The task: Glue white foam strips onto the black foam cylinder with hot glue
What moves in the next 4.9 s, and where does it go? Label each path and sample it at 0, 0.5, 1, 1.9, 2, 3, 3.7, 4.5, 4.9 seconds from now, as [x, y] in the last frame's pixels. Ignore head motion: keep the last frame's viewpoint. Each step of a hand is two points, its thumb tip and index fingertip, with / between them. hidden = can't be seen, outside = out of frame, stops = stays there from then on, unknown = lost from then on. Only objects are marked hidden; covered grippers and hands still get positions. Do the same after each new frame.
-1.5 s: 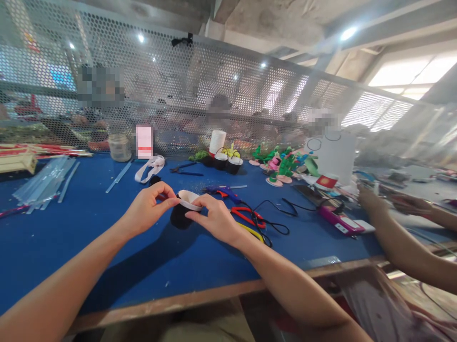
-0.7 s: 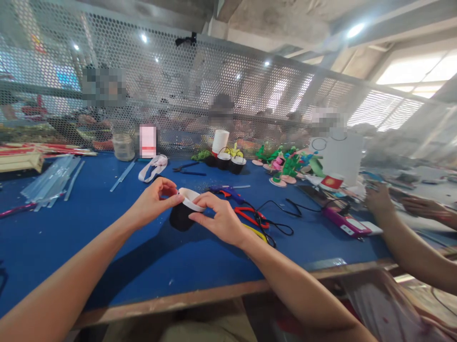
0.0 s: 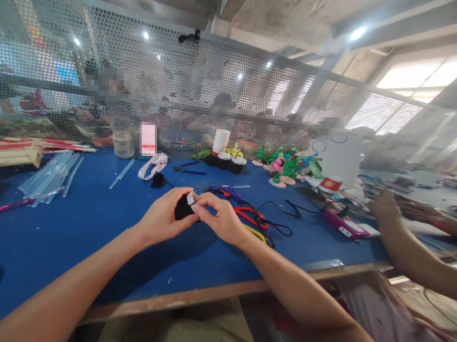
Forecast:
black foam cylinder with white rim: [185, 207] [184, 219] [183, 216] [180, 213] [181, 214] [187, 212] [175, 197] stops
blue hot glue gun: [230, 193] [230, 193] [230, 193] [230, 193] [230, 193] [224, 190] [219, 178] [212, 194] [213, 192]
left hand: [198, 214]/[196, 193] [194, 203]/[195, 199] [193, 202]/[192, 196] [191, 204]/[187, 199] [191, 204]/[187, 198] [194, 224]/[190, 203] [181, 204]/[182, 184] [179, 197]/[174, 188] [180, 199]/[176, 188]
right hand: [196, 206]/[196, 213] [195, 210]/[195, 216] [195, 210]/[194, 215] [191, 209]/[192, 214] [192, 206]/[193, 213] [231, 198]/[229, 196] [214, 199]/[210, 195] [207, 203]/[206, 206] [207, 202]/[210, 208]

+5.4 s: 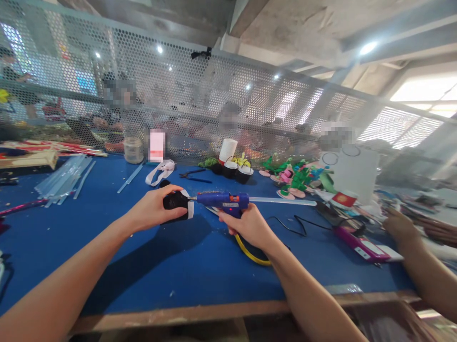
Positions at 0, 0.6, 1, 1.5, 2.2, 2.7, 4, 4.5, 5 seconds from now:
blue hot glue gun: [225, 201] [227, 202] [228, 202] [229, 201] [231, 201] [228, 202] [229, 201] [228, 202] [233, 195]
left hand: [186, 209]/[184, 193] [184, 209]/[184, 190] [184, 209]/[184, 189] [185, 209]/[185, 190] [185, 212]/[187, 191] [186, 213]/[188, 191] [186, 214]/[188, 194] [186, 211]/[189, 193] [191, 212]/[193, 197]
right hand: [218, 213]/[224, 221] [221, 215]/[231, 226] [221, 215]/[231, 225] [222, 215]/[226, 218] [222, 214]/[226, 217] [221, 216]/[223, 218] [221, 215]/[224, 220] [220, 216]/[223, 225] [220, 210]/[219, 211]

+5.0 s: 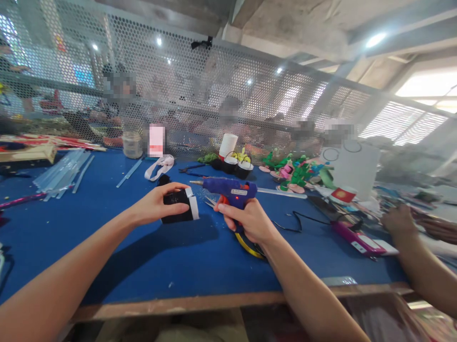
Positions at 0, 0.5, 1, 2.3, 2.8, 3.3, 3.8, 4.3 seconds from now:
black foam cylinder with white rim: [180, 206] [191, 209] [193, 211] [199, 196] [199, 198] [193, 200] stops
left hand: [189, 206]/[191, 192] [198, 211]/[197, 196] [198, 221]/[198, 199] [199, 207]/[197, 213] [198, 207]/[195, 200] [203, 202]/[189, 182] [204, 210]/[186, 183] [201, 208]/[189, 186]
right hand: [217, 204]/[217, 206] [210, 202]/[210, 203] [207, 203]/[210, 204] [211, 198]/[211, 202] [211, 198]/[211, 202] [210, 199]/[207, 200] [206, 200]/[209, 200] [206, 203]/[205, 202]

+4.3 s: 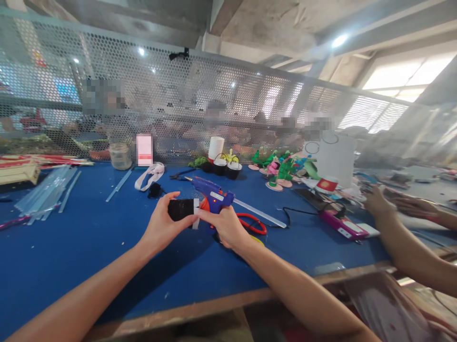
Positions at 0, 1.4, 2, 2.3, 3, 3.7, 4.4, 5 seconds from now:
black foam cylinder with white rim: [184, 210] [175, 207] [168, 201] [169, 201] [168, 200] [169, 203] stops
blue hot glue gun: [214, 193] [223, 189] [222, 200] [219, 201] [219, 202] [219, 202] [223, 197] [221, 198]
left hand: [193, 215]/[180, 194] [186, 211]/[174, 198] [179, 203]/[167, 192] [180, 204]/[167, 193] [179, 204]/[166, 192] [182, 205]/[168, 194] [181, 206]/[169, 195] [183, 206]/[172, 196]
right hand: [196, 209]/[197, 209] [208, 200]/[209, 200] [210, 213]/[216, 214] [207, 215]/[217, 221] [207, 215]/[217, 220] [206, 216]/[217, 221] [212, 211]/[217, 213] [209, 214]/[216, 215]

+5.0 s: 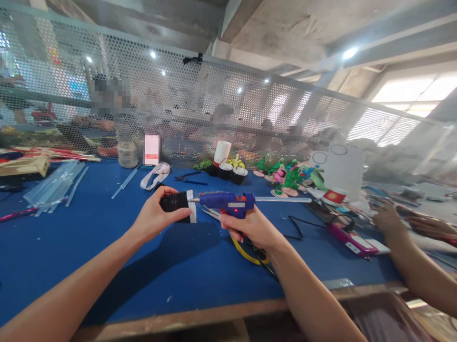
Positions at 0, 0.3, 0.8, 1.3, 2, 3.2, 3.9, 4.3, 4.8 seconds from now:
black foam cylinder with white rim: [179, 205] [179, 206] [184, 212] [184, 212] [178, 206] [180, 209] [185, 218] [181, 216] [180, 207]
blue hot glue gun: [229, 202] [230, 202] [228, 203] [232, 198] [226, 204] [232, 198] [232, 197] [234, 190] [237, 177]
left hand: [190, 208]/[179, 197] [190, 209]/[179, 197] [189, 208]/[183, 200] [188, 208]/[183, 199] [190, 208]/[178, 198] [187, 207]/[180, 198] [181, 202]/[192, 207] [176, 193]/[192, 215] [178, 203]/[186, 203]
right hand: [217, 218]/[223, 220] [218, 216]/[223, 221] [220, 215]/[222, 220] [222, 213]/[226, 223] [215, 218]/[221, 225] [223, 211]/[225, 224] [224, 209]/[223, 222] [223, 198]/[221, 200] [230, 181]/[235, 187]

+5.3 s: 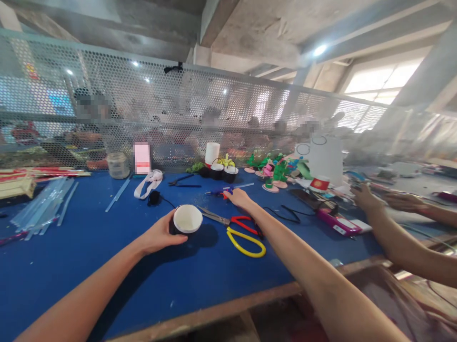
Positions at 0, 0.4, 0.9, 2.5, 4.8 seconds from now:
left hand: [190, 238]/[190, 210] [187, 236]/[189, 213] [192, 232]/[185, 210] [163, 175]/[163, 174] [175, 183]/[171, 186]
right hand: [225, 193]/[228, 200] [194, 207]/[192, 208] [199, 212]/[196, 210] [215, 221]/[212, 219] [227, 171]/[221, 173]

